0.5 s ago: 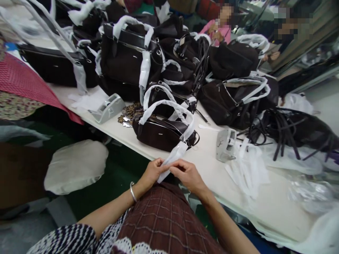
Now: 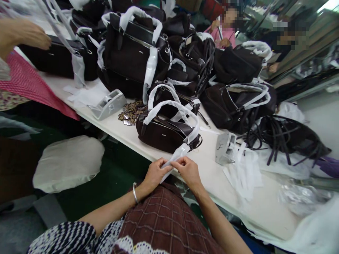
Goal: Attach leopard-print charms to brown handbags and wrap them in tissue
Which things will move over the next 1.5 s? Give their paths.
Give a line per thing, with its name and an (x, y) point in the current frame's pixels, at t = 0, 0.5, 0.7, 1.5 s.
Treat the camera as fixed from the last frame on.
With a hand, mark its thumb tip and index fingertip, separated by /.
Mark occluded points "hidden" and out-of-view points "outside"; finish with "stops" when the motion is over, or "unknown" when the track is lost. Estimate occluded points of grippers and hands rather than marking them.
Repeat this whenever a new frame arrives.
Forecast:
left hand: (173, 167)/(171, 167) (171, 165)/(168, 165) (172, 166)/(170, 166) (168, 166)/(169, 158)
right hand: (173, 162)/(178, 166) (183, 168)/(185, 172) (178, 166)/(176, 171) (171, 163)/(170, 162)

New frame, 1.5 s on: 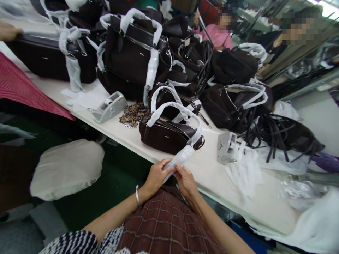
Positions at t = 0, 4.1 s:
large brown handbag: (135, 55) (133, 73)
left hand: (173, 168)/(173, 160) (134, 67)/(131, 56)
right hand: (176, 165)/(175, 164) (187, 68)/(186, 65)

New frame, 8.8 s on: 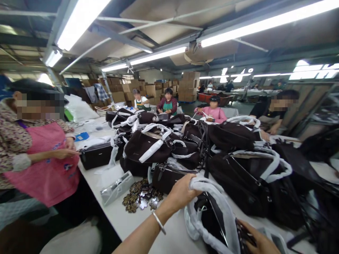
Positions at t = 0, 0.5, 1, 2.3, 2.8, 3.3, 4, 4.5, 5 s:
small brown handbag with leather flap: (217, 222) (235, 248) (232, 243) (228, 239) (228, 234) (237, 245) outside outside (239, 244)
left hand: (202, 191)/(199, 179) (207, 190)/(203, 175) (232, 176)/(225, 160) (200, 235)/(197, 222) (190, 222)/(194, 211) (216, 200)/(212, 197) (209, 222)/(210, 221) (223, 229)/(226, 228) (216, 251)/(212, 238)
right hand: (246, 238)/(237, 221) (246, 216)/(242, 209) (232, 227)/(236, 203) (243, 218)/(240, 205) (235, 248)/(225, 241) outside/(229, 250) outside/(253, 251) outside/(257, 251) (263, 242)/(259, 243)

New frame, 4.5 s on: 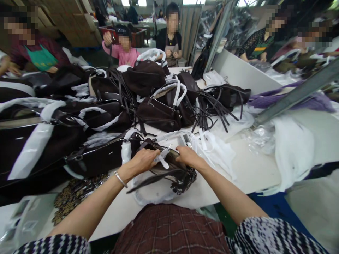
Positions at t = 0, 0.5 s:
small brown handbag with leather flap: (168, 169) (167, 159)
left hand: (155, 161)/(157, 157) (154, 177)/(151, 171)
right hand: (179, 159)/(177, 153) (177, 147)/(176, 149)

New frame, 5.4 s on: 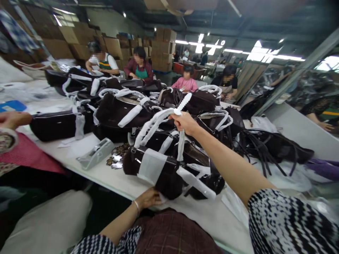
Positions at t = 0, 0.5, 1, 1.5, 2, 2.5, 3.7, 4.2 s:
brown handbag with white tissue band: (154, 169) (156, 162) (157, 160) (156, 159) (154, 159) (154, 159) (160, 162) (162, 159)
white tissue sleeve: (195, 182) (186, 174) (185, 171) (186, 177) (176, 178) (181, 180) (188, 176) (188, 178)
left hand: (162, 189)/(163, 191) (143, 176)/(144, 176) (146, 160)/(145, 158) (145, 162)/(145, 163) (145, 162)/(146, 163) (145, 162)/(144, 165) (179, 156)/(180, 160) (182, 156)/(182, 160)
right hand: (169, 112)/(171, 118) (179, 122)/(184, 116) (182, 165)/(185, 163) (178, 164)/(180, 170) (176, 164)/(177, 171) (178, 166)/(178, 169) (179, 164)/(181, 162) (179, 164)/(186, 166)

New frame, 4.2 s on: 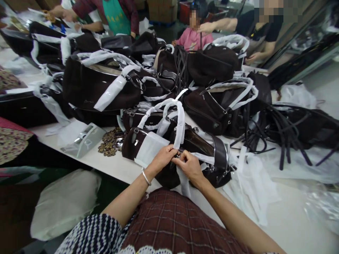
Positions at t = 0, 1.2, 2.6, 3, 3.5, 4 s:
white tissue sleeve: (184, 178) (186, 182) (181, 184) (166, 239) (184, 181) (168, 202)
left hand: (178, 150)/(179, 154) (181, 149)/(181, 154) (179, 144)/(180, 148) (180, 142)/(180, 146) (186, 180)/(180, 167) (170, 192)/(172, 199)
right hand: (174, 159)/(182, 162) (184, 168)/(188, 168) (178, 189)/(180, 187) outside/(173, 242) (185, 166)/(186, 163) (179, 159)/(180, 155)

